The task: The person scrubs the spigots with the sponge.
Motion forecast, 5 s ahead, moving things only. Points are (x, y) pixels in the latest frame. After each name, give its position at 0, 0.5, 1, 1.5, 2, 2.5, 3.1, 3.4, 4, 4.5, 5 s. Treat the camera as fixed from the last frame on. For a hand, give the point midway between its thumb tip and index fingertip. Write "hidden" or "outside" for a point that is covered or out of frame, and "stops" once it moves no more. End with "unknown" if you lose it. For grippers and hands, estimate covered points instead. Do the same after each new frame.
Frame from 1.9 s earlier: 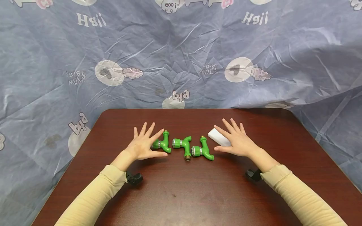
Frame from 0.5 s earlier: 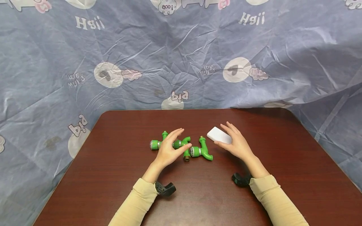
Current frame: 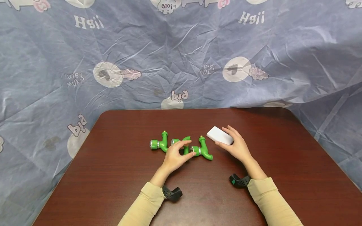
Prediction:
green spigot: (202, 150) (202, 150) (202, 150) (201, 149) (197, 145) (196, 143) (191, 138) (189, 135) (194, 133) (195, 137) (191, 130)
white rectangular sponge: (220, 136) (220, 136) (220, 136) (220, 137) (220, 136) (219, 132) (210, 129) (204, 130) (199, 134) (202, 131) (209, 127)
left hand: (197, 147) (199, 150) (200, 151) (199, 151) (195, 146) (192, 144) (186, 140) (184, 137) (189, 136) (191, 137) (185, 133)

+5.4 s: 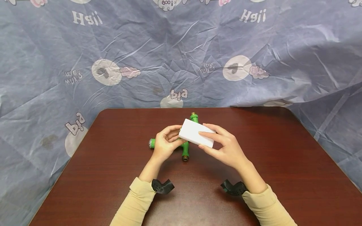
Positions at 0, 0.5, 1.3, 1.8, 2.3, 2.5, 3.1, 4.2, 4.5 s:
white rectangular sponge: (197, 133) (211, 122) (200, 130) (215, 122) (212, 127) (213, 127) (211, 126) (201, 130) (208, 122)
left hand: (188, 133) (189, 134) (189, 134) (187, 132) (188, 133) (188, 135) (190, 136) (193, 138) (194, 139)
right hand: (205, 140) (217, 129) (208, 136) (221, 128) (217, 132) (218, 132) (217, 133) (210, 137) (215, 130)

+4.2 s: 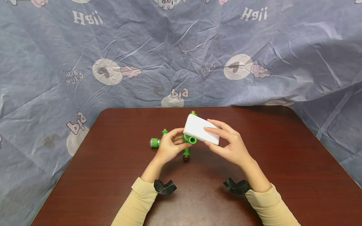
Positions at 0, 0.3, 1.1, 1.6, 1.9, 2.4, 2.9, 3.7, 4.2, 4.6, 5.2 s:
green spigot: (191, 136) (193, 134) (196, 136) (196, 140) (198, 137) (191, 133) (192, 131) (193, 129) (193, 129) (195, 131) (194, 133)
white rectangular sponge: (202, 129) (209, 121) (206, 123) (201, 129) (207, 122) (208, 126) (209, 124) (208, 122) (208, 122) (208, 123) (206, 125)
left hand: (193, 137) (195, 138) (198, 140) (199, 141) (199, 141) (194, 136) (194, 136) (191, 134) stops
right hand: (211, 136) (216, 129) (214, 131) (210, 135) (214, 130) (217, 132) (218, 131) (216, 130) (217, 130) (216, 131) (214, 133)

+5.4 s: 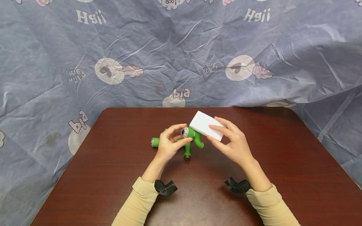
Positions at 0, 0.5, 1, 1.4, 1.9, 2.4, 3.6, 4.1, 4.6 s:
green spigot: (195, 134) (196, 135) (196, 136) (194, 136) (195, 135) (192, 134) (188, 130) stops

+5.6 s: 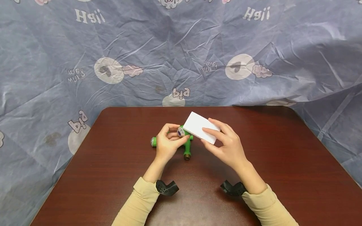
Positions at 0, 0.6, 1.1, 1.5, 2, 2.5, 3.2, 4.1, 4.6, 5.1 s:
white rectangular sponge: (201, 128) (205, 125) (205, 125) (210, 122) (206, 125) (203, 128) (200, 130) (201, 131) (205, 129) (204, 132)
right hand: (208, 135) (212, 132) (212, 132) (215, 130) (213, 132) (210, 135) (207, 137) (208, 138) (214, 136) (213, 138)

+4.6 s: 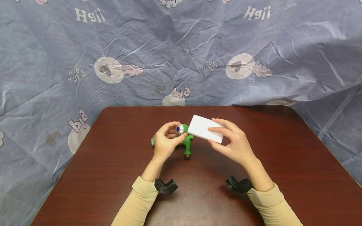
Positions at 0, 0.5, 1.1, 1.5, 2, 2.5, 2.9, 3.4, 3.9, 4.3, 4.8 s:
green spigot: (186, 129) (189, 126) (191, 128) (191, 128) (194, 131) (198, 132) (199, 131) (198, 131) (189, 125) (196, 131) (196, 131)
left hand: (187, 129) (186, 128) (186, 127) (188, 130) (190, 132) (192, 133) (193, 135) (191, 132) (185, 128) (191, 132) (193, 132)

